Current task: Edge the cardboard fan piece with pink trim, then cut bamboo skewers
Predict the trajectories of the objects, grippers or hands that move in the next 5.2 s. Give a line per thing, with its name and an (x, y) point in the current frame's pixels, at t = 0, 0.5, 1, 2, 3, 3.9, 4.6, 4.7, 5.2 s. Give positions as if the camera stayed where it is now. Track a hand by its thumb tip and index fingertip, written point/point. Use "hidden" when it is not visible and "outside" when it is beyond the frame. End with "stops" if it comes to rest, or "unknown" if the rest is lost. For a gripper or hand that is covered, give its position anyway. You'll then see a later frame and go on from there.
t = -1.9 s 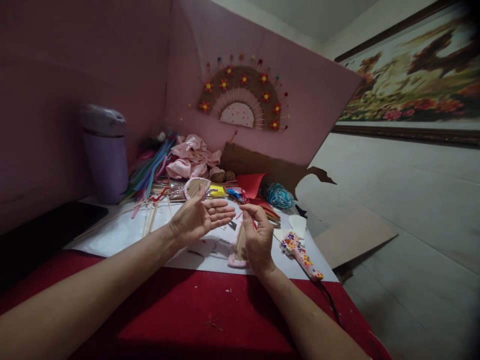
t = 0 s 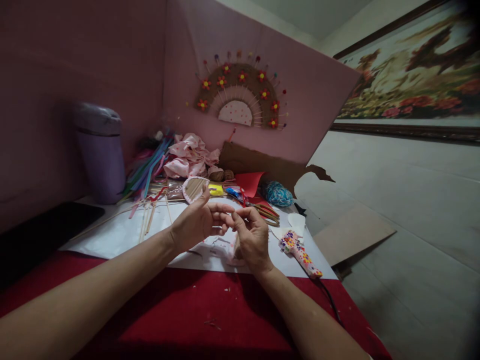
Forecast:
left hand: (211, 187)/(234, 213) (230, 214)/(227, 217) (235, 218)/(227, 221) (209, 196)/(219, 200) (218, 202)/(226, 206) (219, 203)/(228, 205) (219, 200)/(228, 202) (226, 211)/(231, 200) (219, 220)/(225, 195)
right hand: (235, 212)/(234, 218) (235, 214)/(232, 216) (229, 216)/(230, 219) (231, 216)/(230, 217) (228, 221)/(225, 226) (246, 210)/(240, 224) (247, 217)/(237, 231) (240, 228)/(234, 248) (191, 330)/(204, 329)

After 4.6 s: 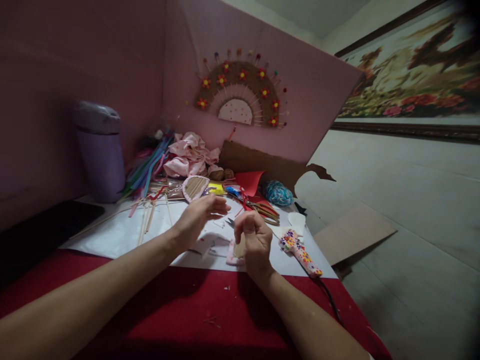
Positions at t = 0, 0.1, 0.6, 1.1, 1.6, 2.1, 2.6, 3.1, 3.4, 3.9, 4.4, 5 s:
left hand: (218, 199)/(227, 201) (225, 210)/(230, 199) (219, 219)/(225, 194) (216, 219)/(220, 196) (214, 220)/(218, 198) (214, 221)/(216, 200) (216, 222)/(218, 207) (244, 230)/(252, 234) (248, 250)/(238, 253) (265, 309)/(270, 294) outside (288, 305)/(293, 307)
right hand: (247, 216)/(237, 230) (240, 227)/(233, 246) (190, 328)/(204, 327) (194, 349)/outside (217, 260)/(214, 280) (195, 311)/(186, 319) outside (245, 249)/(234, 257) (291, 219)/(278, 221) (317, 305)/(249, 281) (337, 251)/(280, 257) unknown

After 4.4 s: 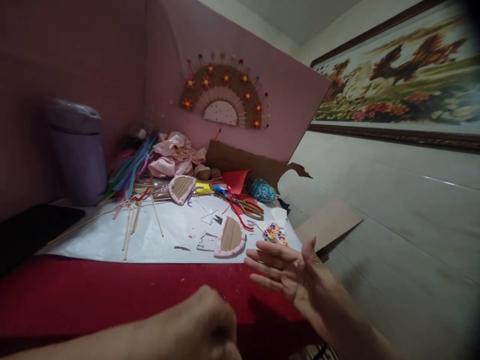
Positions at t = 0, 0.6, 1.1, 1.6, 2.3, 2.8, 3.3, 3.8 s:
pink-trimmed cardboard semicircle: (230, 237) (230, 237) (230, 237) (227, 236) (193, 191) (159, 182) (142, 174) (146, 177)
left hand: (220, 354)/outside (265, 281)/(269, 283) unknown

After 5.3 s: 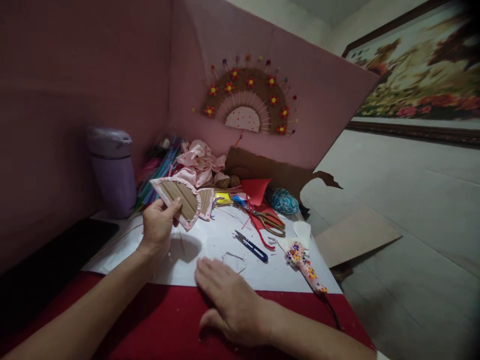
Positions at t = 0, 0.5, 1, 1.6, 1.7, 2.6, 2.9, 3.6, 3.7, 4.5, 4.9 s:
pink-trimmed cardboard semicircle: (179, 200) (183, 202) (179, 201) (193, 214) (192, 214) (207, 197) stops
dark blue thread snips: (252, 247) (252, 247) (252, 247) (240, 236) (244, 229) (250, 235) (250, 229) hidden hidden hidden (270, 209)
gold-handled scissors: (264, 219) (264, 219) (264, 219) (264, 219) (264, 219) (264, 219) (264, 219) (264, 219) (264, 219) (264, 210) (277, 218)
left hand: (184, 199)/(180, 204) (189, 201)/(185, 205) (182, 197)/(180, 204) (197, 207)/(191, 213) (197, 207)/(192, 213) (213, 191)/(207, 194) (241, 215)/(237, 223) (229, 229)/(223, 244) (229, 229)/(224, 243) (231, 236)/(226, 248) (231, 237)/(228, 248)
right hand: (196, 338)/(194, 283) outside/(200, 345) unknown

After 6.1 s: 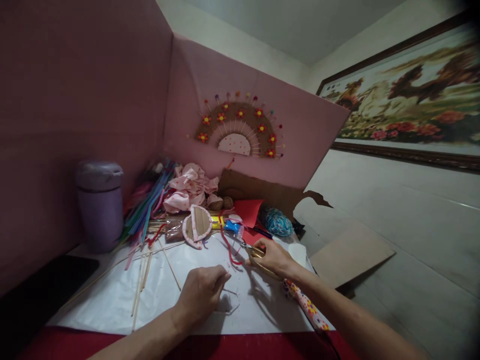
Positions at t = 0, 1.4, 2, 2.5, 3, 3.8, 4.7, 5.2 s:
gold-handled scissors: (253, 253) (251, 226) (242, 247) (239, 250) (242, 248) (257, 250) (243, 259) (241, 262)
left hand: (226, 274)/(223, 288) (224, 265)/(224, 279) outside (157, 251)/(160, 257) (148, 243)/(151, 246) unknown
right hand: (247, 262)/(254, 251) (245, 227)/(247, 227) (234, 260)/(244, 249) (231, 263)/(242, 250) (234, 261)/(243, 250) (245, 257)/(252, 250) (235, 268)/(242, 256) (235, 269)/(242, 258)

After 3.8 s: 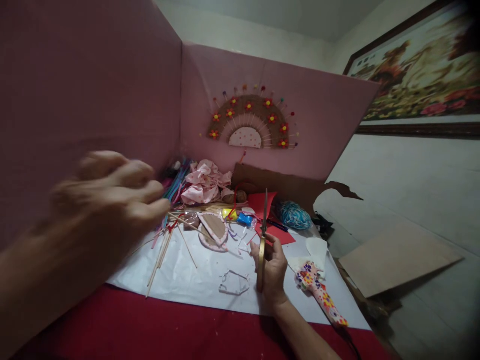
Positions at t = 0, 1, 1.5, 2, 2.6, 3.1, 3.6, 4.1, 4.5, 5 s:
gold-handled scissors: (263, 236) (249, 244) (248, 247) (251, 246) (260, 242) (233, 245) (228, 243) (241, 247) (254, 242) (250, 240)
long bamboo skewer: hidden (266, 202) (264, 203) (264, 207) (279, 216) (251, 206) (244, 201) (222, 201) (228, 204) (230, 202)
right hand: (252, 243)/(260, 238) (242, 252)/(249, 242) (242, 253)/(249, 243) (242, 252)/(250, 242) (246, 250)/(256, 241) (231, 253)/(236, 237) (225, 255)/(232, 234) (234, 255)/(240, 242) (241, 247)/(249, 239) (239, 249)/(247, 240)

